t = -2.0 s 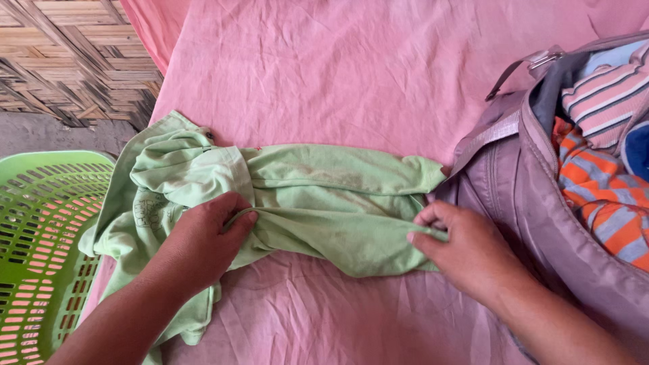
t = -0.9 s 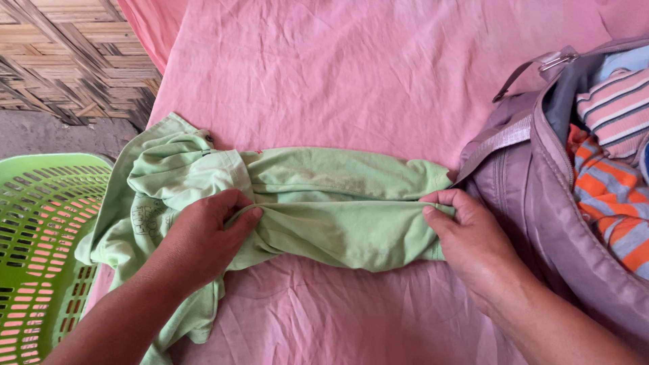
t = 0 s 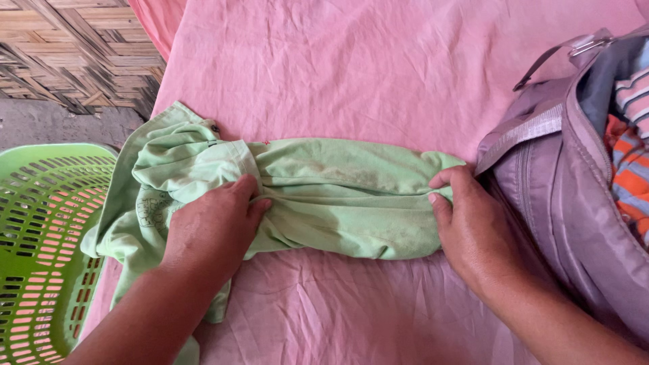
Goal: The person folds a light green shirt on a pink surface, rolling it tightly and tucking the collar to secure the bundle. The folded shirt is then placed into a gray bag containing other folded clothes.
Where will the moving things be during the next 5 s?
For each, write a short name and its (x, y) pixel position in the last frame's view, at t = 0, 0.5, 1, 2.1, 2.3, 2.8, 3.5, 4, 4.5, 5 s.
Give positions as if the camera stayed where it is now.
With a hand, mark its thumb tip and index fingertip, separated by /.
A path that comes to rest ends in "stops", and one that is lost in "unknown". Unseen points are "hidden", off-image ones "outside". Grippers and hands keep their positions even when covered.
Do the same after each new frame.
left hand: (268, 201)/(249, 201) (260, 203)/(249, 197) (296, 196)/(286, 189) (304, 223)/(300, 211) stops
right hand: (433, 195)/(441, 183) (427, 196)/(443, 174) (455, 200)/(457, 187) (418, 237)/(414, 238) (411, 242)/(404, 227) (420, 225)/(409, 219) (401, 243)/(409, 215) (440, 226)/(433, 214) (455, 224)/(453, 210) (458, 243)/(469, 231)

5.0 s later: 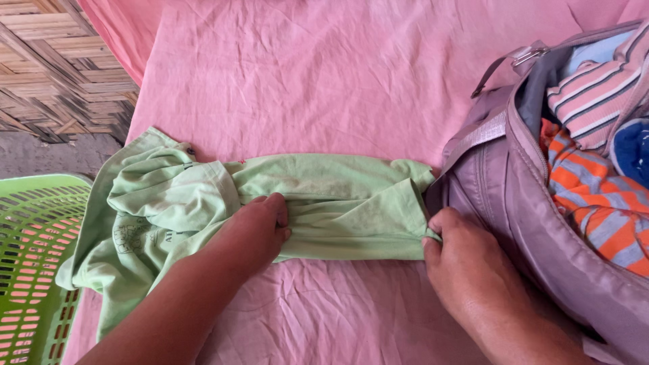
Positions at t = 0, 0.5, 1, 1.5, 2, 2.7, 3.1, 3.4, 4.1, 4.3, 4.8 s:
left hand: (287, 232)/(279, 222) (281, 215)/(278, 217) (294, 207)/(295, 200) (298, 202)/(297, 203) (292, 199)/(295, 187) (321, 207)/(321, 179) (320, 212)/(321, 178) (316, 205)/(320, 181) (249, 178)/(243, 164) (236, 200)/(228, 189) (224, 256)/(213, 235)
right hand: (429, 239)/(439, 228) (434, 232)/(448, 227) (382, 216)/(371, 186) (392, 223)/(383, 194) (403, 183)/(396, 165) (407, 190)/(399, 175) (400, 175)/(416, 165) (425, 183)/(415, 155) (325, 214)/(319, 202) (300, 239)/(291, 223) (288, 261)/(266, 215)

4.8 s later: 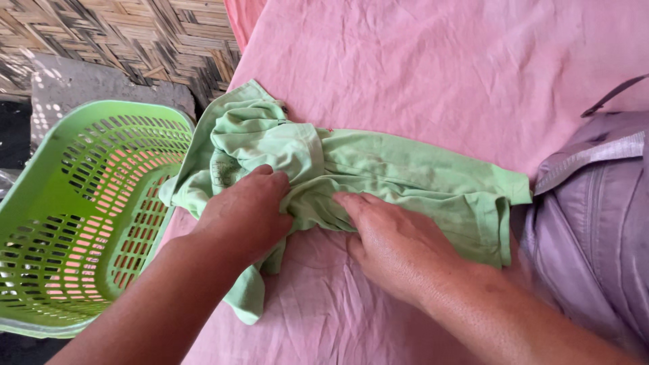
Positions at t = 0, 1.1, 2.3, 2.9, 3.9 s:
light green shirt: (327, 180) (328, 183) (304, 181) (340, 184) (332, 183)
left hand: (289, 219)/(282, 197) (282, 178)/(290, 184) (213, 147)/(219, 166) (223, 148)/(223, 157) (278, 188)/(257, 187)
right hand: (354, 239)/(339, 189) (272, 236)/(251, 229) (321, 126)/(313, 127) (371, 208)/(368, 196) (349, 202)/(354, 188)

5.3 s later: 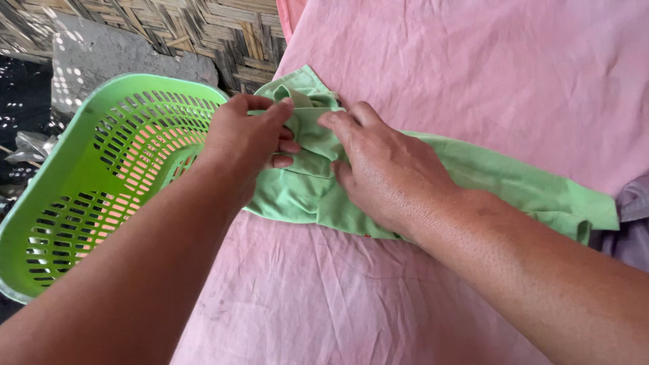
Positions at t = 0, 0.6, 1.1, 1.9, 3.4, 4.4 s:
light green shirt: (340, 193) (340, 193) (340, 196) (352, 190) (343, 177) (369, 175)
left hand: (291, 102)/(280, 109) (307, 115)/(300, 122) (284, 89)/(302, 109) (249, 99)/(281, 101) (263, 143)/(274, 121) (299, 179)/(279, 189)
right hand: (333, 166)/(319, 110) (342, 169)/(325, 135) (327, 163)/(323, 141) (344, 152)/(342, 83) (358, 189)/(338, 162) (377, 241)/(376, 214)

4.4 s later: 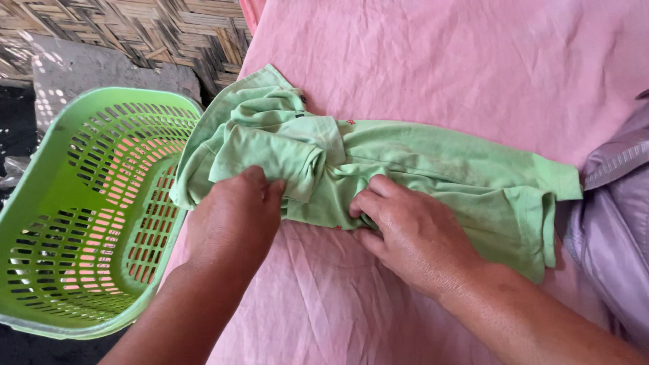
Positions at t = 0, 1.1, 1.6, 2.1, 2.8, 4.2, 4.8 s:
left hand: (278, 185)/(260, 197) (281, 181)/(276, 173) (318, 208)/(314, 175) (308, 209)/(311, 177) (419, 207)/(412, 192) (466, 257)/(466, 209) (457, 255)/(464, 243)
right hand: (360, 239)/(357, 212) (457, 209)/(459, 176) (487, 211)/(483, 197) (505, 219)/(525, 182) (536, 197)/(557, 159) (512, 218)/(530, 186) (538, 225)/(560, 189)

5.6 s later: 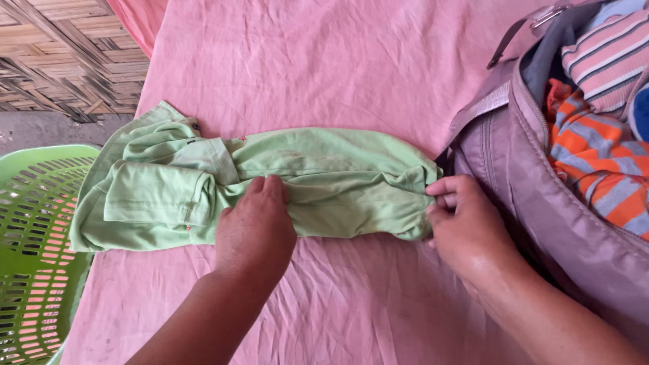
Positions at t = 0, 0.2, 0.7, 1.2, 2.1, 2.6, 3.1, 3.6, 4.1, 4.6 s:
left hand: (276, 208)/(280, 199) (265, 206)/(269, 198) (245, 218)/(256, 201) (259, 206)/(262, 196) (294, 204)/(300, 178) (292, 210)/(301, 180) (347, 199)/(357, 176) (343, 230)/(363, 180) stops
right hand: (429, 208)/(432, 194) (426, 200)/(426, 191) (451, 205)/(445, 198) (431, 207)/(432, 194) (421, 171)/(432, 165) (434, 191)/(441, 169) (439, 167)/(436, 151) (416, 177)/(426, 164) (434, 162)/(456, 145) (418, 177)/(431, 167)

